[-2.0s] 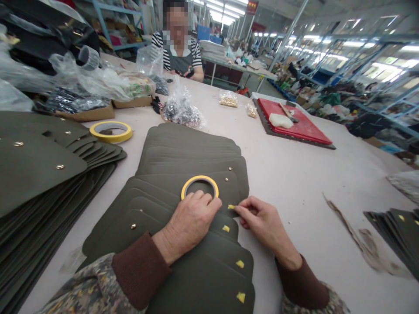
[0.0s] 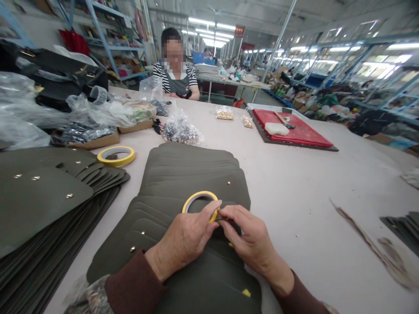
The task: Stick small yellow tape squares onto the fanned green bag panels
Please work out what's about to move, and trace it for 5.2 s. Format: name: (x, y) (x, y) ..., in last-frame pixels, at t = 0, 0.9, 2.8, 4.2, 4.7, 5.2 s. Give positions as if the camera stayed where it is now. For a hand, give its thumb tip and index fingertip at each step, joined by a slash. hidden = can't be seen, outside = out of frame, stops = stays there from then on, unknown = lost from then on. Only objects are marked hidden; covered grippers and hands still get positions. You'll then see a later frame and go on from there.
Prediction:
yellow tape roll: (200, 208) (207, 214) (197, 204) (201, 208) (208, 201) (207, 200)
left hand: (214, 223)/(220, 202) (219, 230)/(220, 237) (205, 209)/(208, 210) (215, 223)/(221, 225) (224, 219)/(226, 223) (222, 220)/(223, 222)
right hand: (227, 222)/(218, 217) (226, 213)/(226, 222) unknown

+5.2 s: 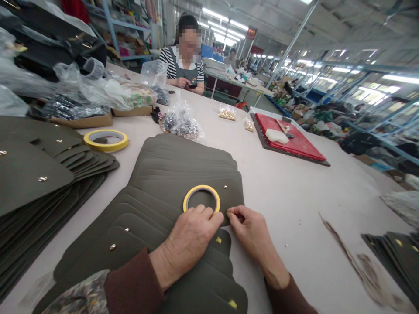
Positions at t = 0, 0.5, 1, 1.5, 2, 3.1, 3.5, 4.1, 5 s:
small yellow tape square: (234, 216) (230, 217) hidden hidden hidden (226, 238) (226, 238) hidden hidden
small yellow tape square: hidden hidden hidden hidden hidden (225, 207) (226, 216) (230, 236) (230, 236)
left hand: (215, 224)/(215, 226) (212, 223)/(215, 225) (214, 223)/(218, 226) (218, 225)/(227, 205) (215, 225)/(217, 233) (208, 224)/(212, 228) (209, 223)/(212, 227) (216, 221)/(224, 204) (213, 218)/(213, 221)
right hand: (231, 213)/(227, 216) (235, 221)/(232, 223) (232, 230)/(230, 235) (229, 225)/(223, 220) (229, 225)/(225, 228) (231, 207)/(230, 205) (227, 208)/(224, 210) (230, 219)/(225, 212) (239, 216)/(237, 220)

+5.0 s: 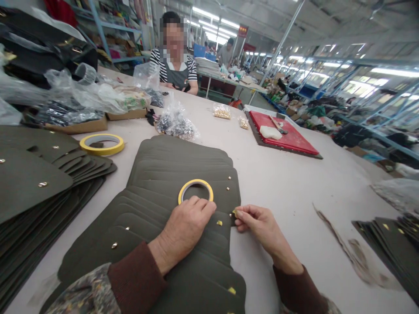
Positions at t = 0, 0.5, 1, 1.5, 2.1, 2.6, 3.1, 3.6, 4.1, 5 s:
yellow tape roll: (196, 194) (201, 200) (200, 200) (203, 209) (197, 197) (198, 197) (197, 194) (206, 198) (198, 201) (197, 196)
left hand: (210, 213)/(210, 216) (213, 221)/(215, 223) (211, 218)/(213, 220) (214, 224)/(215, 226) (212, 214)/(211, 218) (212, 213)/(213, 216) (211, 211)/(214, 209) (217, 216)/(222, 201) (216, 218)/(217, 224) (208, 217)/(209, 219)
right hand: (235, 210)/(234, 214) (231, 216)/(230, 220) (234, 213)/(233, 216) (235, 222)/(234, 224) (225, 231)/(221, 236) (230, 234)/(224, 240) (243, 230)/(228, 232) (227, 216)/(218, 214) (226, 218)/(220, 220) (231, 206)/(228, 208)

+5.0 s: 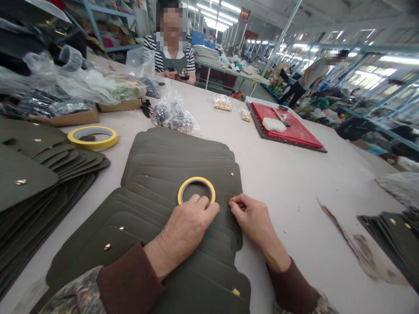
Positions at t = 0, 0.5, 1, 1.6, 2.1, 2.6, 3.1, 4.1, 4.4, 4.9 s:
yellow tape roll: (196, 193) (195, 196) (201, 197) (202, 201) (206, 187) (206, 184) (204, 186) (204, 186) (205, 192) (207, 187)
small yellow tape square: (230, 201) (229, 204) hidden hidden (237, 214) stops
small yellow tape square: hidden hidden hidden hidden (244, 198) (235, 200) (236, 202) (236, 204) hidden hidden
left hand: (209, 215)/(210, 217) (209, 213)/(210, 215) (216, 214)/(226, 196) (218, 213)/(220, 214) (222, 205)/(223, 208) (217, 206)/(217, 208) (216, 205)/(216, 207) (216, 205)/(216, 208) (218, 208)/(218, 213) (220, 204)/(230, 192)
right hand: (233, 203)/(230, 205) (233, 204)/(230, 208) (233, 209)/(228, 203) (231, 216)/(224, 217) (246, 196)/(243, 200) (238, 201)/(234, 204) (239, 198)/(238, 202) (240, 201)/(240, 203) (237, 204)/(234, 207) (241, 212)/(236, 214)

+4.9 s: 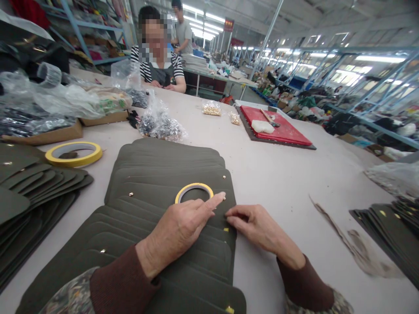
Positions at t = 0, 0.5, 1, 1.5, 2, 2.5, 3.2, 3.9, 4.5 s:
yellow tape roll: (194, 197) (198, 200) (200, 203) (189, 195) (187, 198) (188, 193) (195, 199) (195, 200) (194, 195)
small yellow tape square: hidden hidden (223, 205) (223, 199) (224, 201) (223, 211) (222, 226) stops
left hand: (209, 214)/(219, 200) (212, 218)/(219, 205) (211, 217)/(214, 222) (204, 213)/(206, 215) (202, 214)/(203, 215) (205, 210)/(204, 212) (211, 215)/(217, 201) (209, 212)/(213, 217) (208, 214)/(208, 216)
right hand: (233, 220)/(228, 222) (223, 216)/(214, 218) (225, 206)/(225, 209) (225, 199)/(225, 203) (227, 201)/(228, 203) (224, 205)/(222, 209) (222, 213)/(217, 205) (223, 213)/(217, 217) (234, 207)/(233, 209)

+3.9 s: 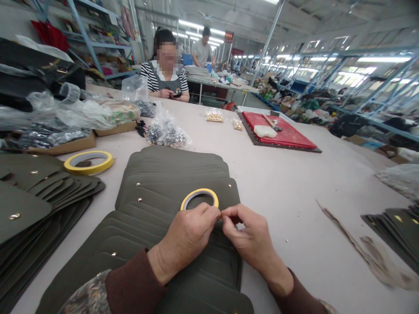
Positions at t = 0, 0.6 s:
right hand: (227, 217)/(221, 221) (238, 211)/(237, 213)

